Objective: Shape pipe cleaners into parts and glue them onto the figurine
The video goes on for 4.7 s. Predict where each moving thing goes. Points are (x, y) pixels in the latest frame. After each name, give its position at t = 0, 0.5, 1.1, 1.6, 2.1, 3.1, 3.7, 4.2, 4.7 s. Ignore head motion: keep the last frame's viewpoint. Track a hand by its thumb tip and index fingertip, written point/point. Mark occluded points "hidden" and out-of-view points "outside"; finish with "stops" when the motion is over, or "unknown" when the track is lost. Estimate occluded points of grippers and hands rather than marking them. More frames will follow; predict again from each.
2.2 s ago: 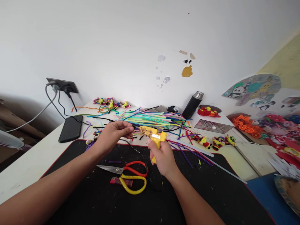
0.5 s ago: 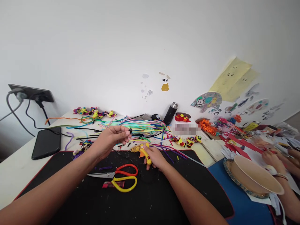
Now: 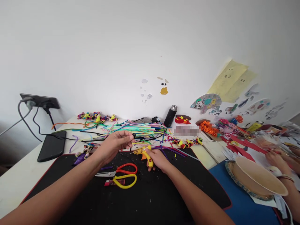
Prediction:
small black pipe cleaner piece: (134, 136) (134, 142) (131, 145) (130, 146) (127, 148) (122, 148) (120, 154) (118, 156) (120, 148)
purple pipe cleaner figurine with red hat: (83, 155) (83, 155) (83, 155) (83, 155) (83, 155) (83, 155) (88, 155) (89, 154) (104, 128)
left hand: (136, 136)/(133, 138) (137, 143)/(134, 145) (134, 147)/(131, 149) (133, 148)/(130, 149) (130, 151)/(127, 153) (79, 156)/(76, 159) (85, 160)/(81, 163) (84, 160)/(80, 160) (105, 135)/(104, 135)
right hand: (144, 148)/(146, 157) (141, 148)/(141, 151) (132, 148)/(132, 149) (131, 148)/(131, 149) (129, 149)/(129, 150) (123, 148)/(124, 151) (121, 154)/(123, 156) (118, 156)/(120, 159) (121, 148)/(123, 151)

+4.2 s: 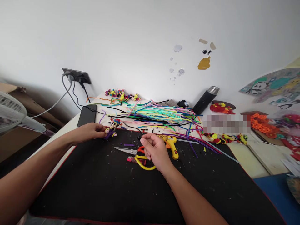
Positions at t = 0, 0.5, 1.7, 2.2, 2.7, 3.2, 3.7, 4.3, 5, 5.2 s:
small black pipe cleaner piece: (140, 137) (142, 130) (156, 123) stops
purple pipe cleaner figurine with red hat: (112, 129) (127, 105) (162, 110) (163, 111) (162, 111) (163, 111) (163, 111) (162, 111) stops
left hand: (109, 134)/(106, 133) (128, 113)/(127, 113) (156, 117)/(152, 115) stops
right hand: (140, 138)/(142, 141) (144, 130)/(145, 133) (159, 123)/(160, 127) (159, 123)/(160, 127) (160, 124)/(160, 128) (160, 124)/(161, 128) stops

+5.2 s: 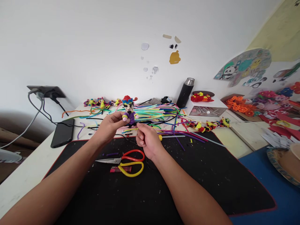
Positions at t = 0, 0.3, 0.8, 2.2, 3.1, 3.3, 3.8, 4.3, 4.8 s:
small black pipe cleaner piece: (134, 125) (134, 125) (134, 125) (133, 126) (124, 113) (124, 112) (125, 115) (127, 116) (128, 117)
purple pipe cleaner figurine with red hat: (128, 111) (129, 111) (129, 111) (130, 112) (115, 102) (114, 100) (118, 103) (118, 106) (119, 106)
left hand: (131, 120)/(130, 118) (131, 120)/(130, 118) (131, 120)/(131, 119) (131, 120)/(131, 119) (120, 109)/(118, 110) (120, 108)/(115, 108) (124, 112)/(121, 109) (125, 113)/(122, 112) (127, 114)/(124, 112)
right hand: (137, 123)/(140, 130) (137, 123)/(141, 130) (137, 123)/(141, 131) (135, 124)/(139, 131) (134, 123)/(133, 129) (133, 124)/(132, 130) stops

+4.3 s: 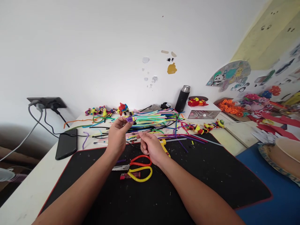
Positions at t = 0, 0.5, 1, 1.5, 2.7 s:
small black pipe cleaner piece: (135, 123) (136, 124) (140, 128) (142, 131) (141, 132)
purple pipe cleaner figurine with red hat: (126, 114) (127, 115) (134, 117) (138, 119) (138, 119)
left hand: (133, 120)/(129, 120) (135, 122)/(132, 119) (139, 123)/(139, 122) (140, 125)/(140, 125) (141, 127)/(139, 128)
right hand: (139, 132)/(137, 138) (140, 132)/(138, 137) (145, 128)/(142, 133) (143, 129)/(144, 134) (143, 131)/(144, 135)

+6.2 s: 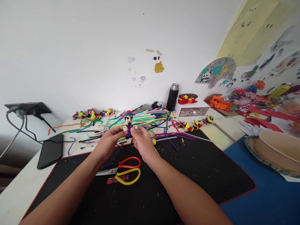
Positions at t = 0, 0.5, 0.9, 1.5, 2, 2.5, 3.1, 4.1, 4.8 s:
right hand: (130, 126)/(133, 131) (133, 124)/(133, 127) (130, 127)/(126, 125) (128, 128)/(124, 125) (129, 128)/(125, 125) (128, 128)/(124, 125) (127, 130)/(123, 128) (126, 131)/(123, 125) (126, 130)/(124, 125)

